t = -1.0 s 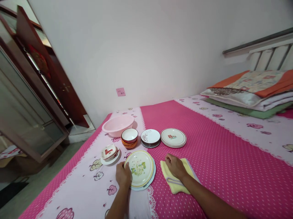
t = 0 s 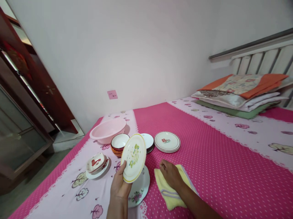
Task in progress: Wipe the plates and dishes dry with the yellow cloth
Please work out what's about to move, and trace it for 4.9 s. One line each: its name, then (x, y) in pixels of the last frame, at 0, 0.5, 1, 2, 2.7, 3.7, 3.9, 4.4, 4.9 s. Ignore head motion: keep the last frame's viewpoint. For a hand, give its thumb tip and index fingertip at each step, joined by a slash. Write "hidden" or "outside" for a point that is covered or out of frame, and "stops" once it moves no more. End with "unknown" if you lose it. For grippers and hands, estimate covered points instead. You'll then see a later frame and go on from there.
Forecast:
yellow-rimmed floral plate: (134, 158) (136, 165) (138, 165) (137, 166) (136, 166) (142, 169) (142, 167) (150, 178) (139, 168)
yellow cloth: (174, 186) (174, 186) (174, 189) (172, 189) (179, 189) (152, 165) (147, 174) (150, 159) (159, 167)
left hand: (128, 163)/(128, 156) (129, 170)/(130, 161) (130, 169)/(133, 161) (130, 170)/(131, 163) (130, 169)/(131, 164) (127, 168)/(141, 160) (125, 167)/(141, 161) (135, 167)/(144, 159) (123, 168)/(135, 159)
right hand: (162, 165)/(162, 170) (160, 168)/(161, 172) (169, 196)/(163, 180) (171, 178)/(168, 184) (186, 215)/(168, 191) (157, 179)/(147, 174) (152, 192)/(139, 183) (151, 171)/(139, 161) (162, 181)/(148, 176)

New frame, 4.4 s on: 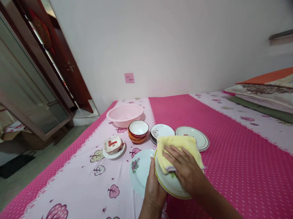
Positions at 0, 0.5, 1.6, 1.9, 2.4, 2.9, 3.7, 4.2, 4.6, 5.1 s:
yellow-rimmed floral plate: (176, 173) (160, 159) (166, 161) (161, 158) (180, 172) (160, 158) (178, 164) (170, 162) (167, 162) (187, 184)
yellow cloth: (179, 153) (185, 164) (187, 158) (178, 178) (177, 159) (190, 164) (174, 167) (177, 151) (213, 159) (186, 140)
left hand: (155, 157)/(166, 150) (141, 155)/(154, 148) (146, 155)/(159, 150) (142, 154)/(157, 149) (155, 158)/(168, 154) (144, 155)/(155, 148) (152, 157)/(165, 156) (149, 156)/(161, 150) (149, 156)/(160, 152) (163, 160)/(172, 158)
right hand: (175, 165)/(162, 152) (185, 178)/(168, 168) (185, 168)/(170, 158) (175, 195)/(158, 182) (168, 170)/(155, 158) (186, 173)/(170, 164) (172, 181)/(153, 172) (185, 163)/(173, 146) (210, 149)/(202, 146) (193, 146)/(179, 143)

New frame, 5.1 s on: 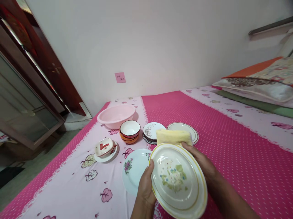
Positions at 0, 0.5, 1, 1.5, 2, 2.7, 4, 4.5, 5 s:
yellow-rimmed floral plate: (178, 179) (154, 159) (161, 164) (152, 159) (159, 166) (157, 156) (159, 166) (155, 154) (150, 160)
yellow cloth: (174, 137) (169, 151) (185, 166) (164, 176) (182, 168) (178, 165) (181, 165) (167, 172) (162, 163)
left hand: (154, 159)/(163, 156) (141, 157)/(145, 154) (146, 155)/(149, 151) (138, 159)/(146, 155) (144, 154)/(146, 150) (144, 155)/(142, 148) (145, 155)/(146, 152) (142, 156)/(144, 151) (135, 157)/(142, 146)
right hand: (180, 142)/(168, 141) (185, 142)/(168, 143) (175, 147)/(169, 144) (159, 162)/(159, 156) (171, 160)/(167, 153) (170, 153)/(169, 149) (171, 159)/(169, 153) (160, 162)/(163, 154) (163, 169)/(156, 156)

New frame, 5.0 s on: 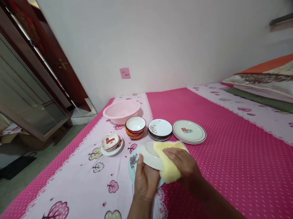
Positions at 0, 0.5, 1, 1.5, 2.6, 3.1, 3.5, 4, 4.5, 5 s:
yellow-rimmed floral plate: (157, 156) (154, 154) (160, 160) (162, 160) (154, 154) (180, 170) (184, 174) (158, 156) (170, 164) (186, 175)
yellow cloth: (169, 159) (171, 163) (164, 151) (167, 155) (167, 160) (177, 158) (185, 159) (173, 157) (173, 166) (184, 159)
left hand: (142, 152)/(148, 141) (149, 162)/(150, 146) (152, 157)/(159, 147) (150, 153)/(161, 151) (135, 153)/(153, 148) (158, 157)/(166, 155) (161, 158)/(178, 156) (138, 153)/(153, 146) unknown
right hand: (170, 164)/(163, 151) (176, 174)/(164, 151) (167, 164)/(168, 140) (164, 170)/(156, 157) (164, 178)/(155, 155) (166, 173)/(155, 159) (173, 151)/(173, 142) (164, 165)/(163, 147) (160, 185)/(153, 166) (173, 155)/(169, 144)

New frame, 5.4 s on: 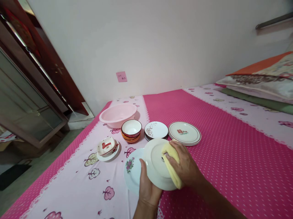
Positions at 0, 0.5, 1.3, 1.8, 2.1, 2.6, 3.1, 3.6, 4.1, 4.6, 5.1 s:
yellow-rimmed floral plate: (163, 163) (160, 163) (177, 176) (163, 164) (159, 160) (166, 153) (157, 163) (161, 164) (164, 167) (167, 169) (165, 167)
yellow cloth: (172, 163) (165, 173) (176, 161) (174, 163) (183, 161) (195, 162) (174, 176) (169, 155) (167, 161) (165, 157) (166, 157)
left hand: (143, 159)/(158, 153) (140, 157)/(158, 157) (155, 161)/(170, 157) (141, 158)/(157, 152) (138, 157)/(150, 151) (147, 156)/(156, 151) (145, 162)/(153, 154) (145, 159)/(156, 153) (143, 159)/(158, 156) (149, 160)/(161, 154) (151, 161)/(158, 156)
right hand: (168, 154)/(169, 143) (155, 193)/(148, 173) (166, 157)/(165, 146) (170, 153)/(169, 144) (175, 146)/(173, 145) (183, 149)/(183, 146) (171, 189)/(159, 186) (175, 168)/(167, 148) (165, 180)/(150, 167) (175, 154)/(175, 150) (177, 154)/(180, 156)

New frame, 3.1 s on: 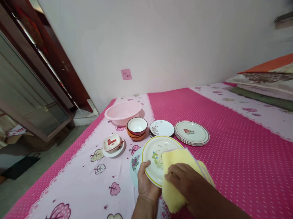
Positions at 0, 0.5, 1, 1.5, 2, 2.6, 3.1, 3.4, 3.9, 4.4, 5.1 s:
yellow-rimmed floral plate: (163, 161) (168, 163) (171, 166) (175, 168) (173, 166) (168, 165) (176, 169) (159, 159) (166, 161) (154, 155) (164, 151)
yellow cloth: (183, 176) (178, 154) (175, 160) (173, 155) (174, 156) (168, 158) (177, 149) (174, 163) (161, 176) (195, 169) (201, 181)
left hand: (151, 160)/(160, 152) (151, 157)/(163, 152) (149, 157)/(165, 154) (155, 158)/(168, 152) (158, 159)/(165, 155) (145, 157)/(161, 151) (155, 158)/(169, 153) (141, 155)/(155, 148) (146, 154)/(167, 155) (135, 154)/(143, 145) (153, 155)/(160, 148)
right hand: (179, 188)/(167, 184) (184, 168)/(176, 147) (172, 179)/(157, 165) (184, 153)/(183, 148) (187, 153)/(189, 155) (164, 177)/(161, 154) (174, 155)/(168, 143) (168, 173)/(170, 151) (172, 199)/(148, 177) (195, 177)/(186, 174) (179, 155)/(174, 158)

